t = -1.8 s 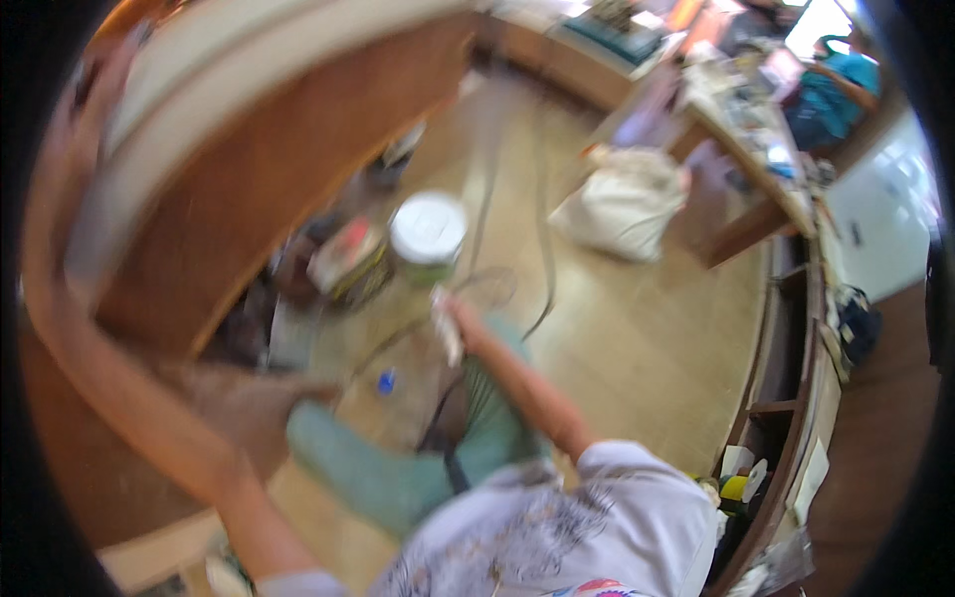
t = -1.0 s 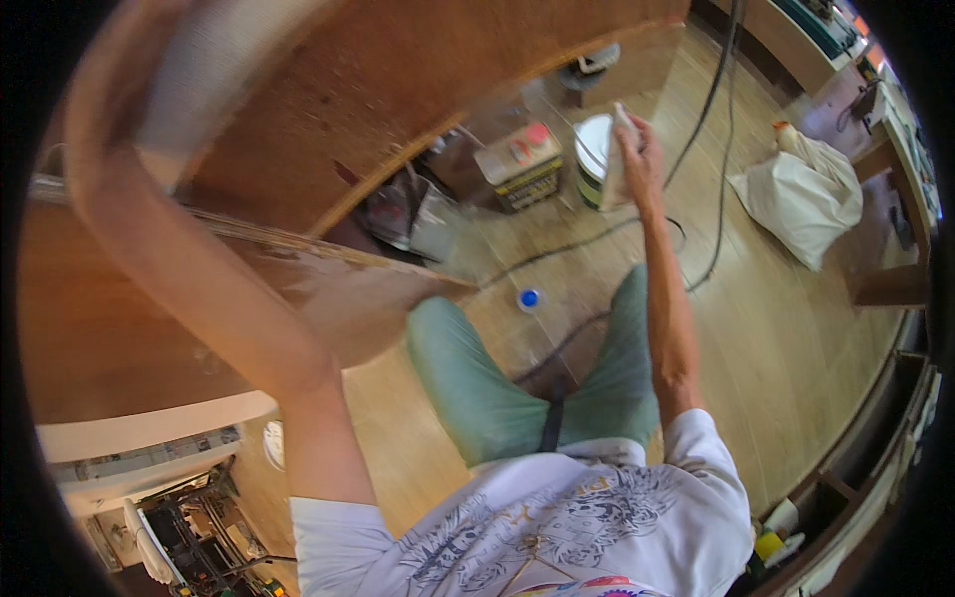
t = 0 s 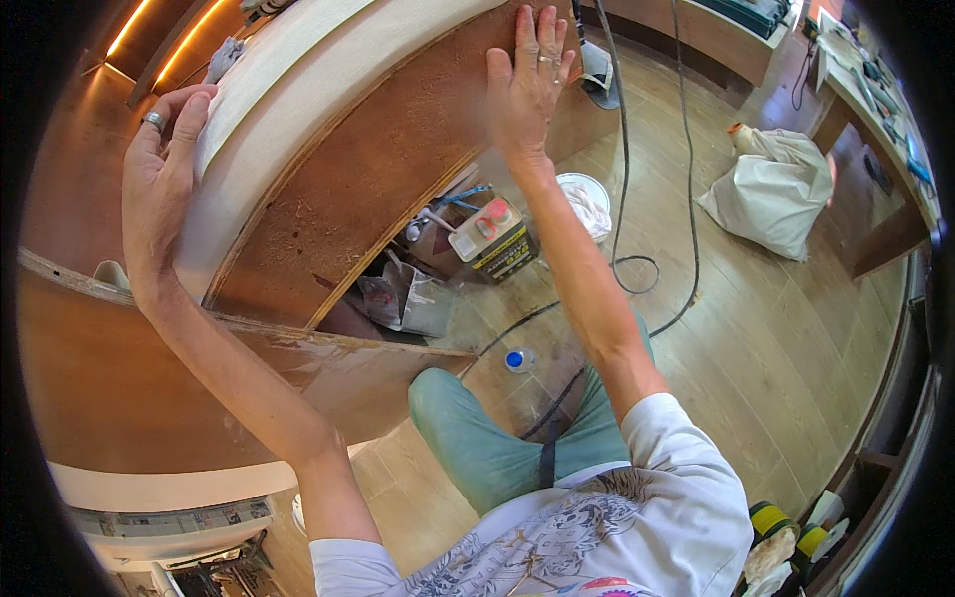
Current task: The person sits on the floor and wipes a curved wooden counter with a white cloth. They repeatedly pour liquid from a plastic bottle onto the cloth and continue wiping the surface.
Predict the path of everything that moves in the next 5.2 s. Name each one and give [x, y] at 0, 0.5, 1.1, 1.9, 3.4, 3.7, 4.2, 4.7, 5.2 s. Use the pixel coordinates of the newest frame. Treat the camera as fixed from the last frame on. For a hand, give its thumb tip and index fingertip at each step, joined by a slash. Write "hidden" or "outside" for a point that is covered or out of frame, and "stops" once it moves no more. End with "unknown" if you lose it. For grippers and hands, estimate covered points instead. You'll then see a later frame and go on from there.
clear plastic bottle with blue cap: [516, 361] [516, 361] [516, 361] [516, 361] [536, 296] [554, 168] [528, 107] [563, 62] [591, 53]
left hand: [193, 97]/[206, 95] [194, 108]/[206, 107] [194, 104]/[207, 103] [199, 100]/[212, 99] [200, 119]/[203, 114] [200, 117]/[212, 99] [212, 128]/[220, 92] stops
right hand: [476, 59]/[519, 12] [466, 47]/[512, 4] [485, 27]/outside [418, 137]/[444, 75] [550, 323]/[566, 276] [576, 203]/[639, 151] [544, 139]/[607, 41] [574, 77]/[618, 15] [604, 62]/[642, 20]

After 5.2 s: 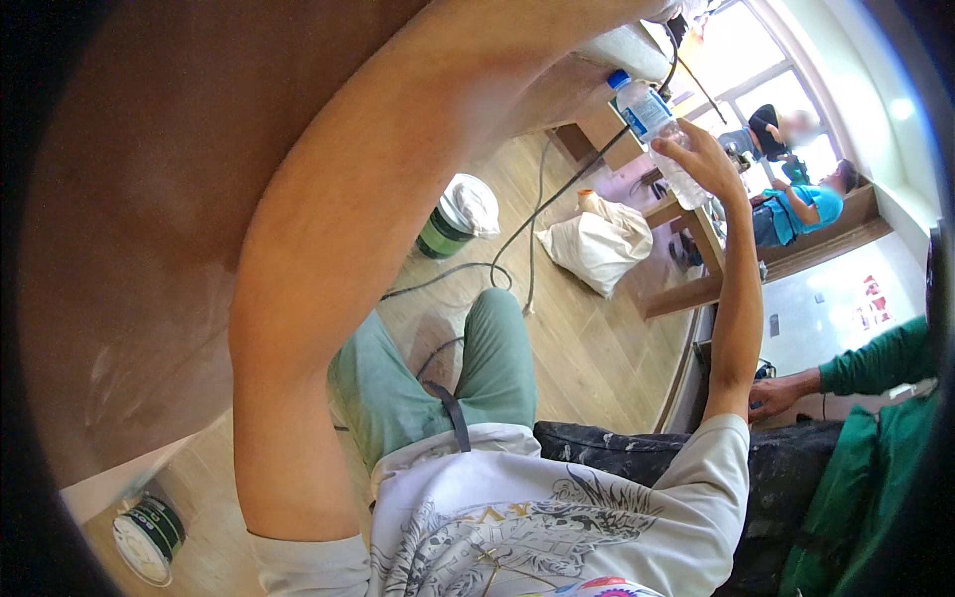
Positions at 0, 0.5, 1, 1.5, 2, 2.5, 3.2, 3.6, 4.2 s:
clear plastic bottle with blue cap: [657, 136] [661, 110] [660, 113] [657, 112] [650, 118] [651, 127] [634, 145] [631, 142] [652, 144]
right hand: [659, 144]/[670, 132] [665, 135]/[682, 115] [666, 145]/[684, 125] [657, 138]/[682, 120] [652, 144]/[670, 127] [640, 152]/[659, 134] [624, 166]/[643, 145] [617, 168]/[638, 144] [644, 156]/[667, 130]

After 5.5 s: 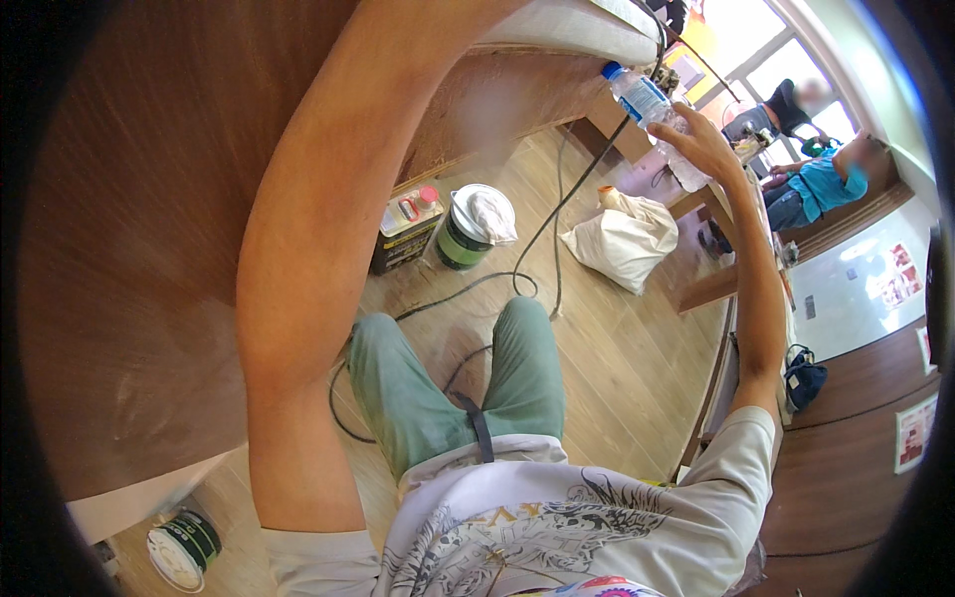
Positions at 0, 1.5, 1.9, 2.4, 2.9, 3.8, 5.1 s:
white cloth: [491, 213] [491, 213] [491, 213] [491, 213] [491, 213] [502, 220] [505, 243]
clear plastic bottle with blue cap: [654, 121] [601, 156] [575, 180] [507, 249] [426, 330] [417, 336] [417, 336]
right hand: [650, 128]/[672, 107] [600, 165]/[621, 111] [566, 202]/[589, 118] [491, 263]/[506, 238] [410, 342]/[421, 318] [500, 245]/[496, 253] [503, 213]/[492, 202]

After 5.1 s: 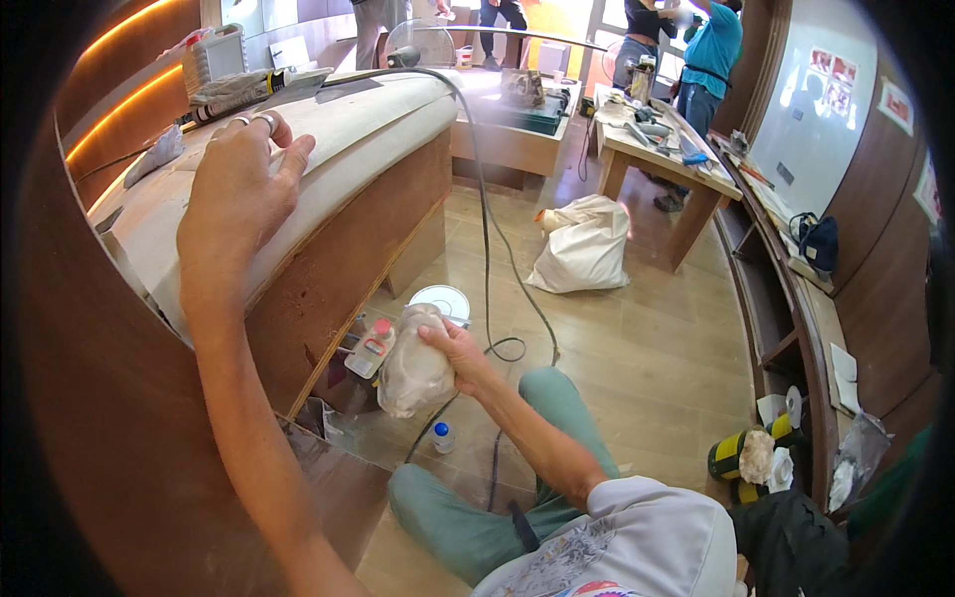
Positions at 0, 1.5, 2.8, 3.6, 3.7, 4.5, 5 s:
white cloth: [413, 363] [321, 274] [336, 348] [331, 306] [322, 289] [304, 323] [302, 310]
left hand: [301, 139]/[275, 145] [270, 180]/[245, 166] [276, 164]/[249, 167] [267, 180]/[247, 175] [259, 184]/[239, 178] [261, 185]/[239, 188] [263, 184]/[242, 180]
right hand: [423, 324]/[416, 316] [321, 288]/[313, 269] [348, 338]/[342, 323] [339, 303]/[338, 284] [329, 291]/[328, 271] [315, 307]/[304, 291] [313, 315]/[296, 301]

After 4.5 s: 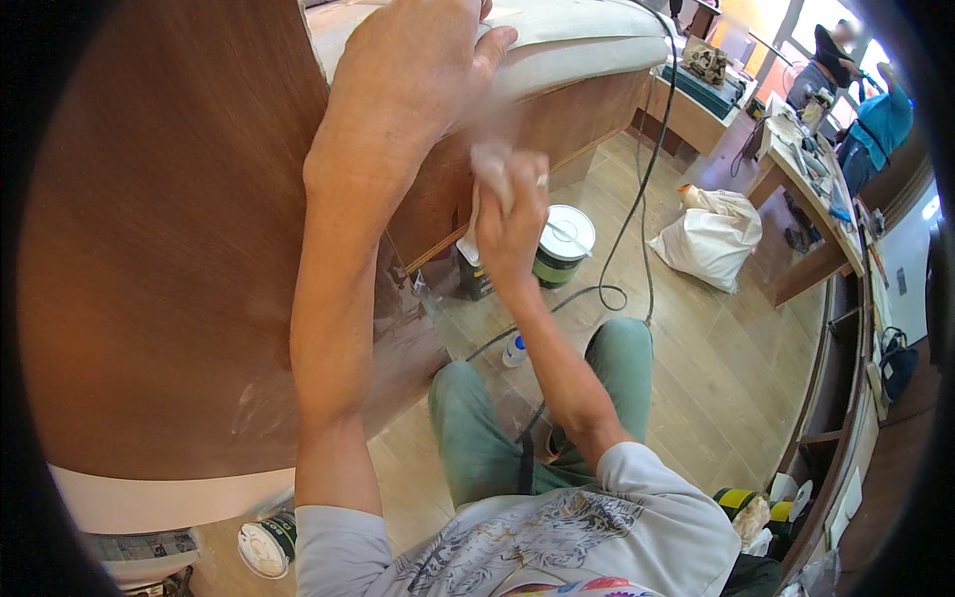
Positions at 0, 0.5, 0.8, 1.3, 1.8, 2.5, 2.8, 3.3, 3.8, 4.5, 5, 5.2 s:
white cloth: [489, 179] [484, 165] [473, 166] [450, 232] [438, 234] [450, 251] [539, 198] [479, 240] [510, 210] [524, 190] [482, 247] [528, 153]
left hand: [500, 30]/[468, 25] [503, 29]/[472, 19] [500, 29]/[467, 22] [516, 29]/[476, 27] [515, 24]/[481, 13] [510, 22]/[480, 8] [526, 30]/[493, 11] [540, 43]/[500, 21] [517, 35]/[476, 16] [532, 44]/[495, 18] [486, 26]/[457, 12] [529, 50]/[484, 26]
right hand: [485, 173]/[482, 152] [478, 179]/[469, 159] [457, 190]/[452, 164] [453, 243]/[447, 224] [441, 244]/[433, 227] [448, 260]/[451, 243] [519, 200]/[531, 184] [486, 228]/[484, 217] [507, 199]/[513, 189] [512, 193]/[518, 181] [484, 234]/[482, 213] [516, 148]/[517, 127]

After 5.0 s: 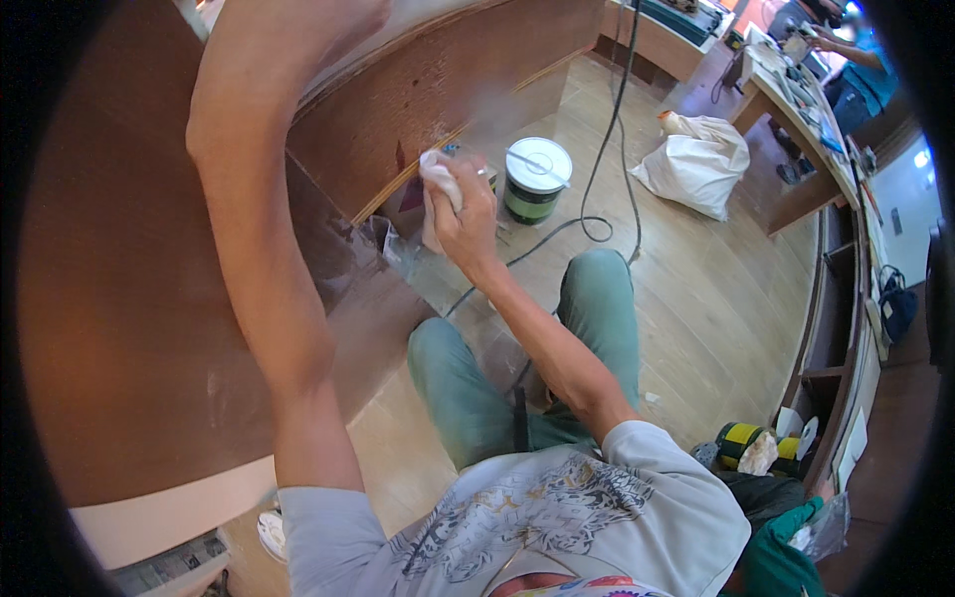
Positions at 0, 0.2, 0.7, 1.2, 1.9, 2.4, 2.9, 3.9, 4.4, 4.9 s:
white cloth: [439, 184] [473, 73] [471, 62] [466, 105] [489, 68] [462, 76] [475, 146] [531, 181] [528, 197] [521, 199]
right hand: [439, 170]/[434, 147] [459, 70]/[457, 47] [462, 74]/[458, 51] [462, 111]/[456, 89] [475, 65]/[470, 37] [446, 73]/[449, 47] [465, 123]/[461, 101] [528, 198]/[530, 179] [523, 203]/[527, 186] [516, 206]/[518, 188]

